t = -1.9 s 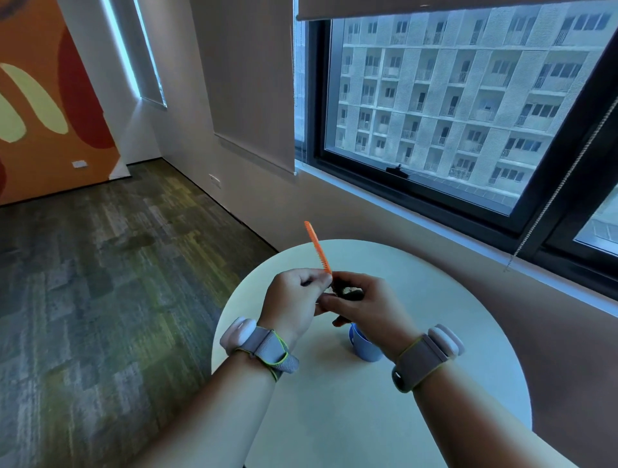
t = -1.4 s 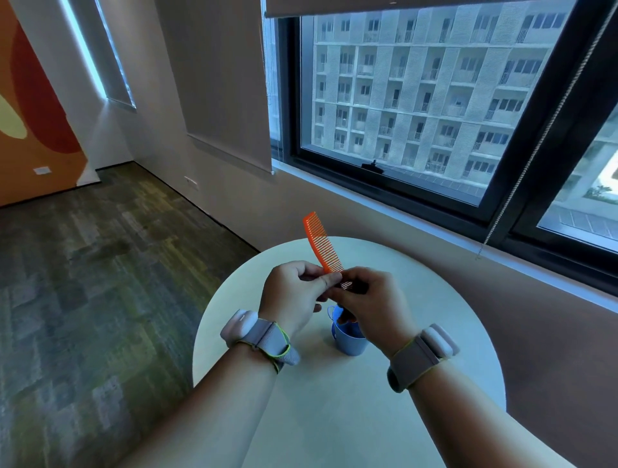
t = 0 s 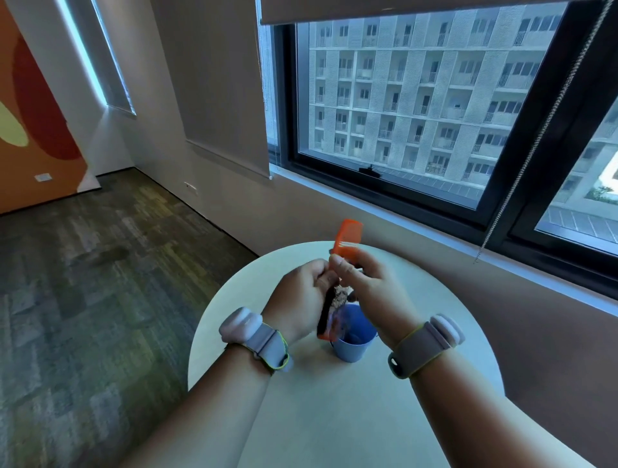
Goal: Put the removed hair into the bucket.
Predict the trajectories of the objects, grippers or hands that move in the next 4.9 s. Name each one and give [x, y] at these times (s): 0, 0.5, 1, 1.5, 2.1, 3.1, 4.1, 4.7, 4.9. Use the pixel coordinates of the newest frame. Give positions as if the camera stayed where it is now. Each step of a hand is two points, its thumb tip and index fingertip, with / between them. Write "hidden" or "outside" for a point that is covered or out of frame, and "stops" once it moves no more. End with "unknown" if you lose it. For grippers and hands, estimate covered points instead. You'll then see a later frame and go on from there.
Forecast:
orange plastic comb: [337, 277] [345, 269] [350, 286] [342, 272] [341, 276] [346, 282] [350, 282] [332, 296] [329, 295]
tangled clump of dark hair: [333, 302] [335, 295] [341, 317] [338, 308] [341, 299] [338, 302] [326, 294] hidden hidden
left hand: [334, 267]/[338, 280] [334, 281]/[334, 266] [329, 296]/[335, 301] [333, 277]/[339, 287] [325, 273]/[343, 270] [337, 294]/[335, 297] [345, 298]/[325, 291] [312, 301]/[311, 302] [313, 306]/[310, 307]
right hand: [331, 258]/[329, 258] [341, 243]/[343, 259] [343, 270]/[343, 279] [350, 240]/[332, 259] [345, 253]/[335, 262] [346, 270]/[353, 278] [354, 275]/[354, 278] [337, 293]/[340, 296] [333, 294]/[337, 295]

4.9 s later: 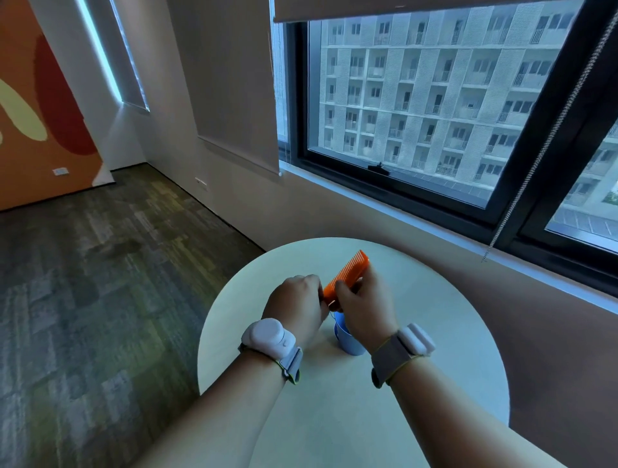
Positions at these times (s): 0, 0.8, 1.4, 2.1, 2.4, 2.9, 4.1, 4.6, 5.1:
orange plastic comb: [337, 284] [320, 275] [319, 285] [343, 273] [347, 278] [347, 299] [350, 296] [348, 293] [354, 290]
tangled clump of dark hair: hidden hidden [307, 311] [336, 310] [350, 310] [348, 331] [346, 319] [345, 318] [353, 310]
left hand: [321, 294]/[318, 295] [299, 281]/[301, 282] [305, 289]/[312, 288] [329, 280]/[338, 291] [339, 282]/[346, 293] [338, 310]/[344, 315] [343, 304]/[346, 305] [347, 307]/[348, 304] [347, 298]/[352, 293]
right hand: [341, 284]/[344, 285] [323, 278]/[324, 275] [324, 284]/[323, 275] [347, 261]/[342, 238] [352, 261]/[345, 240] [353, 285]/[352, 266] [345, 291]/[345, 298] [343, 286]/[342, 293] [355, 266]/[347, 290]

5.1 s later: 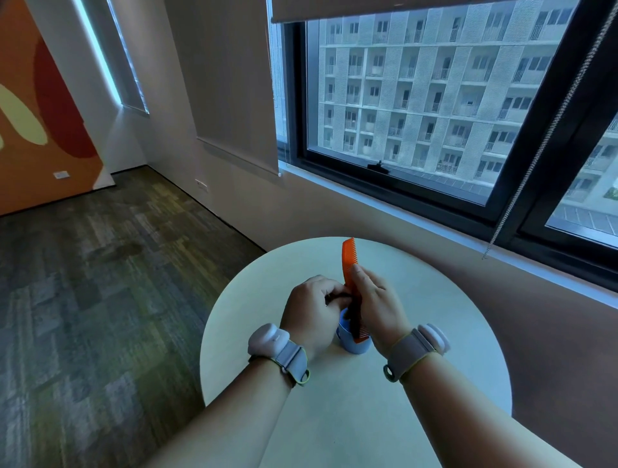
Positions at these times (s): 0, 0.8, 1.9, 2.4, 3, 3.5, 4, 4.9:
orange plastic comb: [353, 289] [346, 274] [342, 286] [356, 294] [362, 295] [360, 291] [356, 290] [347, 306]
tangled clump of dark hair: [352, 309] [345, 301] [321, 300] [317, 294] [324, 292] [318, 293] [325, 297] hidden
left hand: [347, 297]/[352, 292] [352, 296]/[338, 283] [335, 310]/[323, 295] [314, 292]/[298, 294] [309, 301]/[313, 296] [309, 297]/[314, 289] [338, 301]/[339, 287] [332, 313]/[327, 317]
right hand: [354, 265]/[347, 289] [342, 263]/[337, 269] [335, 288]/[333, 291] [344, 293]/[340, 298] [350, 292]/[344, 300] [347, 295]/[342, 299] [345, 292]/[341, 298] [337, 316]/[343, 326]

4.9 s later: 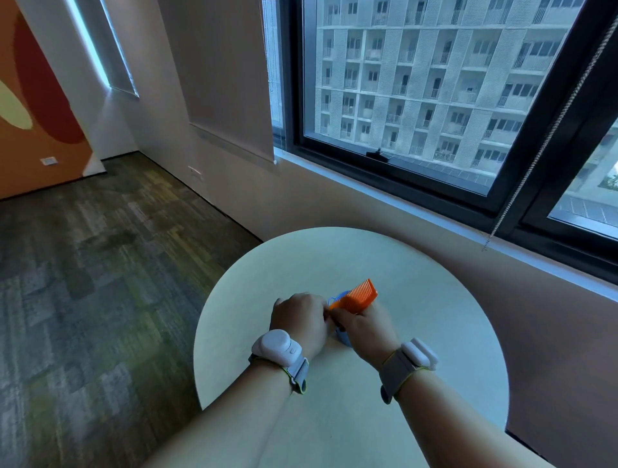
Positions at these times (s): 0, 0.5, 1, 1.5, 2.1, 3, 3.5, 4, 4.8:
orange plastic comb: [345, 303] [345, 305] [345, 307] [349, 298] [341, 289] [338, 284] [344, 289] [337, 291] [346, 290]
tangled clump of dark hair: hidden hidden [312, 326] [317, 321] [328, 319] [323, 312] [349, 315] [340, 327] [347, 324]
left hand: [329, 310]/[324, 314] [328, 319]/[322, 322] [314, 299]/[318, 297] [331, 302]/[330, 302] [326, 301]/[325, 310] [319, 304]/[333, 300] [338, 302]/[343, 302] [338, 305]/[345, 302] [351, 310]/[341, 286]
right hand: [335, 313]/[340, 323] [336, 320]/[342, 326] [332, 310]/[329, 310] [338, 302]/[339, 304] [342, 294]/[337, 298] [341, 285]/[337, 291] [346, 286]/[340, 298] [341, 285]/[343, 301] [348, 284]/[340, 291]

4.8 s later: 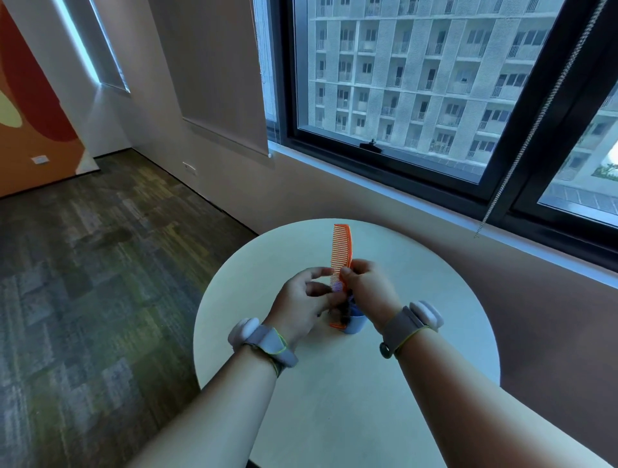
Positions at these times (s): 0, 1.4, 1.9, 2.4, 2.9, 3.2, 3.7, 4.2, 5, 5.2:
orange plastic comb: [340, 275] [352, 262] [356, 260] [352, 266] [349, 276] [350, 275] [342, 271] [346, 269] [343, 278] [342, 277]
tangled clump of dark hair: [341, 307] [341, 290] [340, 290] [338, 291] [341, 305] [346, 311] [343, 304] [337, 299] [347, 314] [346, 311]
left hand: [344, 293]/[334, 271] [352, 294]/[346, 277] [337, 282]/[337, 286] [326, 270]/[329, 268] [333, 292]/[338, 292] [335, 286]/[340, 297] [334, 276]/[342, 290] [332, 289]/[346, 291] [351, 303]/[346, 295] [344, 309]/[337, 301]
right hand: [341, 269]/[333, 276] [351, 260]/[353, 270] [354, 262]/[353, 280] [341, 256]/[347, 249] [343, 257]/[348, 264] [342, 262]/[351, 273] [339, 257]/[334, 259] [349, 255]/[345, 257] [339, 263]/[336, 263] [338, 261]/[336, 260]

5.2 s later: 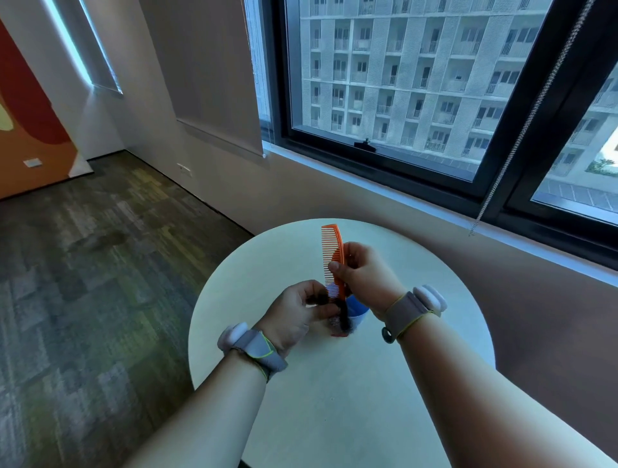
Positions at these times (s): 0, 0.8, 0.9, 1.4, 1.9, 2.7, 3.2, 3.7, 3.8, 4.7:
orange plastic comb: [335, 278] [336, 276] [335, 274] [342, 269] [344, 264] [340, 267] [340, 270] [347, 260] [349, 257] [337, 270]
tangled clump of dark hair: [340, 313] [334, 304] [333, 303] [340, 294] [342, 294] [339, 298] [338, 301] [341, 289] [344, 291] [340, 301]
left hand: [337, 310]/[331, 303] [333, 300]/[324, 295] [333, 296]/[322, 293] [325, 264]/[318, 260] [335, 286]/[337, 285] [333, 288]/[336, 289] [319, 295]/[327, 295] [340, 288]/[347, 270] [339, 285]/[348, 274] [339, 286]/[327, 289]
right hand: [331, 262]/[329, 261] [332, 256]/[333, 258] [331, 256]/[333, 258] [340, 251]/[342, 254] [339, 248]/[345, 248] [336, 249]/[341, 250] [337, 254]/[340, 257] [343, 243]/[345, 247] [347, 241]/[348, 244] [335, 249]/[336, 255]

